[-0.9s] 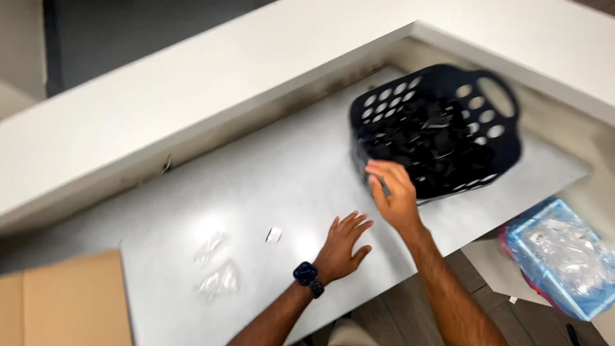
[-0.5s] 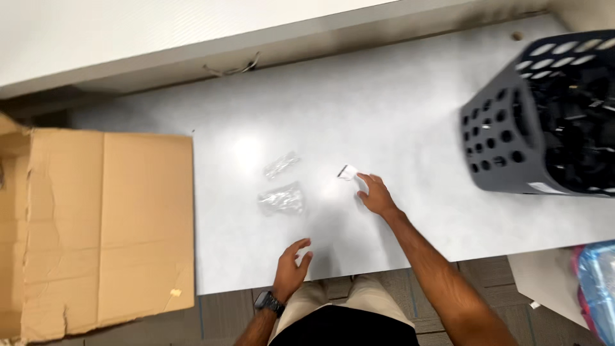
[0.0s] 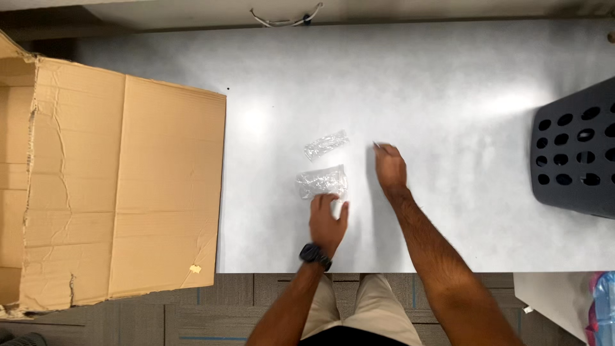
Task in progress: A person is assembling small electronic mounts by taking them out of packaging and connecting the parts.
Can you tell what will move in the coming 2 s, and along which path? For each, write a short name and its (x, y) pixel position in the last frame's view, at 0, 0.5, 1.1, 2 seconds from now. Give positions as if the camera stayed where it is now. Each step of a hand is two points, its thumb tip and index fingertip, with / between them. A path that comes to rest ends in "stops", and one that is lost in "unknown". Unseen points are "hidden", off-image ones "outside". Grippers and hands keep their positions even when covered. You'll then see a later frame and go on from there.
narrow clear plastic wrapper: (326, 145) (340, 155) (365, 211) hidden
larger clear plastic bag: (321, 182) (321, 177) (347, 190) (600, 330)
left hand: (344, 202)/(335, 198) (345, 188)/(335, 182) (353, 199)/(350, 200) outside
right hand: (375, 153)/(374, 152) (349, 162)/(347, 157) (359, 209)/(363, 204) (581, 334)/(586, 330)

